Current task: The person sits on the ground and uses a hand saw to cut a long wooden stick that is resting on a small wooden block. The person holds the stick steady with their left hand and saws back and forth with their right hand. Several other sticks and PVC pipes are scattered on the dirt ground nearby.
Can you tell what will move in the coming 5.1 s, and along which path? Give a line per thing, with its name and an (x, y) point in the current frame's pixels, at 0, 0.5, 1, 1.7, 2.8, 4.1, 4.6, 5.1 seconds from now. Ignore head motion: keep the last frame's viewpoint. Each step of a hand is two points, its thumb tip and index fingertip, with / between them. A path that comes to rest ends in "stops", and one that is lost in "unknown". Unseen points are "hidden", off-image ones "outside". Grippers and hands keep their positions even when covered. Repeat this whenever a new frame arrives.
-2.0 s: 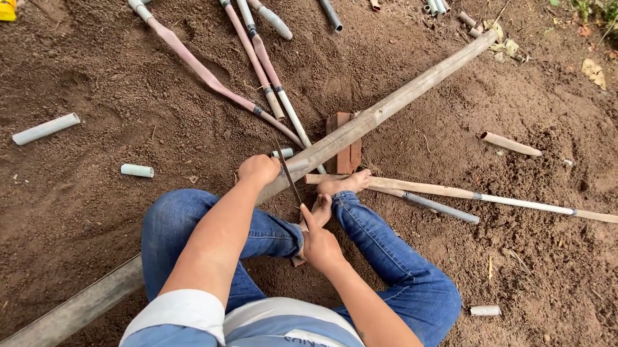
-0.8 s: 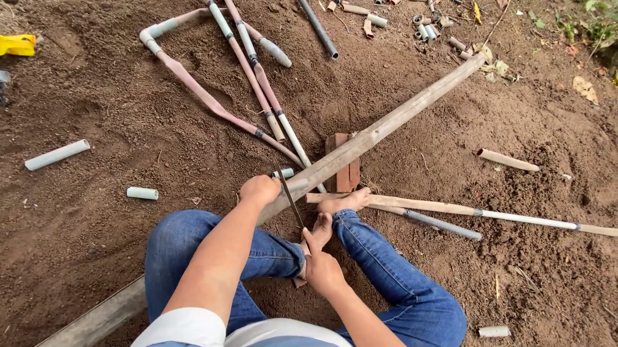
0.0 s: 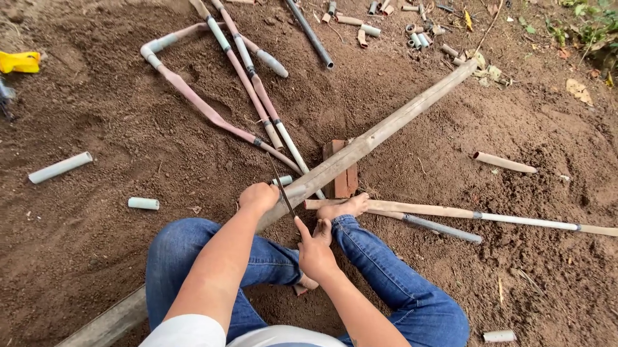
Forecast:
hand saw blade with black handle: (288, 200) (290, 206) (292, 207) (288, 203) (291, 209) (298, 223) (297, 222) (292, 218)
right hand: (303, 245)/(298, 219) (303, 252)/(302, 225) (306, 251)/(302, 225) (303, 247)/(299, 221) (305, 254)/(302, 227) (310, 275)/(310, 244) (309, 271)/(310, 241) (308, 263)/(307, 238)

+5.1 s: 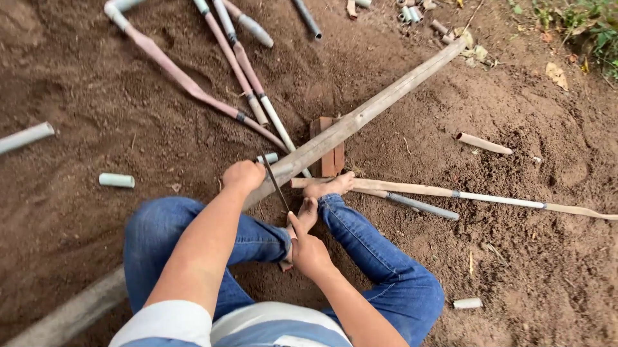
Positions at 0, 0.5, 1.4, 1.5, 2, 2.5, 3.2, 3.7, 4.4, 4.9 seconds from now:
hand saw blade with black handle: (280, 194) (281, 188) (285, 181) (284, 181) (285, 181) (280, 180) (282, 183) (283, 183) (288, 190) (288, 192)
right hand: (296, 239)/(295, 214) (298, 232)/(295, 207) (299, 226)/(299, 199) (297, 228)/(299, 200) (296, 230)/(298, 199) (294, 230)/(296, 200) (296, 234)/(298, 205) (294, 239)/(296, 204) (297, 249)/(303, 214) (298, 241)/(301, 210)

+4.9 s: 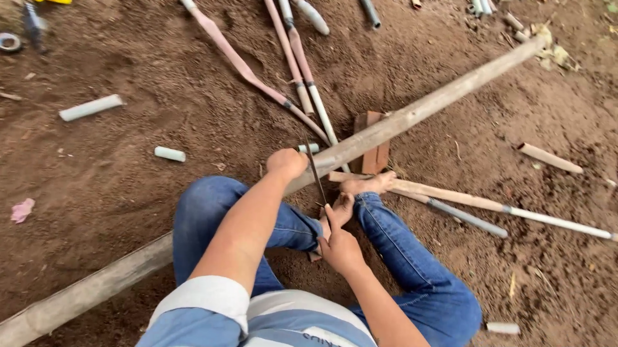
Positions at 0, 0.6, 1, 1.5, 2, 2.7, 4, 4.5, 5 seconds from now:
hand saw blade with black handle: (320, 186) (324, 189) (342, 188) (356, 203) (362, 192) (353, 181) (321, 187) (326, 190) (329, 194)
short gray-brown pipe piece: (309, 162) (301, 160) (307, 150) (332, 131) (331, 140) (321, 136) (308, 159) (312, 156) (314, 159)
left hand: (299, 152)/(295, 165) (295, 152)/(288, 161) (298, 148)/(295, 163) (332, 136)/(329, 135) (324, 152)/(323, 136) (310, 132)/(316, 148) (302, 152)/(293, 158) (307, 167)/(302, 159) (311, 164)/(304, 157)
right hand: (323, 237)/(330, 206) (320, 237)/(333, 207) (335, 243)/(352, 216) (345, 249)/(367, 224) (354, 241)/(368, 223) (357, 234)/(359, 219) (337, 233)/(334, 209) (341, 237)/(338, 211) (342, 241)/(341, 213)

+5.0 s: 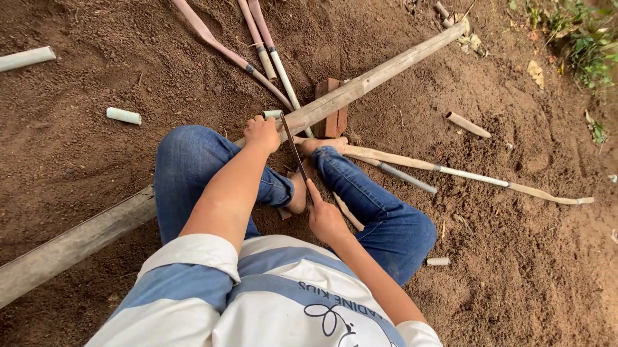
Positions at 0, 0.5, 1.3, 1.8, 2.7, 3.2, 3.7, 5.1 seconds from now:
hand saw blade with black handle: (299, 161) (295, 160) (293, 158) (290, 157) (286, 149) (289, 142) (286, 142) (283, 138)
left hand: (278, 133)/(270, 126) (273, 121)/(268, 125) (264, 116)/(256, 126) stops
right hand: (313, 206)/(312, 179) (310, 207)/(309, 181) (312, 206)/(308, 181) (307, 203)/(304, 178) (304, 194)/(299, 170) (307, 186)/(304, 162) (303, 185)/(299, 162) (300, 181)/(296, 157)

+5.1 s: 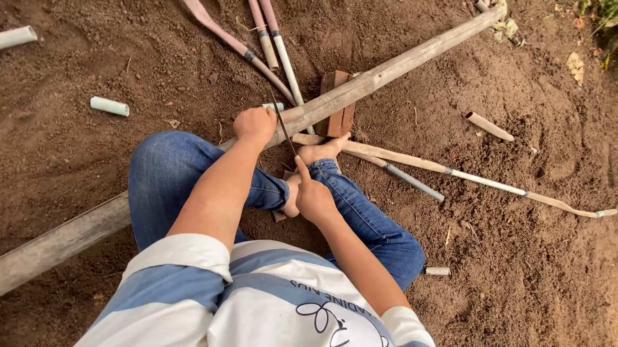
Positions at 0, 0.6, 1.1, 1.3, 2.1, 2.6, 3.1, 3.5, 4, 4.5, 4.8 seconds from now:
hand saw blade with black handle: (287, 136) (289, 143) (291, 149) (290, 147) (299, 150) (294, 156) (291, 153) (294, 157) (292, 152) (289, 145) (289, 146)
right hand: (303, 183)/(300, 157) (301, 185)/(299, 158) (303, 192)/(299, 163) (304, 196)/(302, 167) (311, 202)/(312, 177) (308, 204)/(306, 179) (307, 202)/(304, 177) (308, 206)/(305, 179) (306, 201)/(304, 175) (303, 194)/(301, 168) (303, 193)/(301, 168)

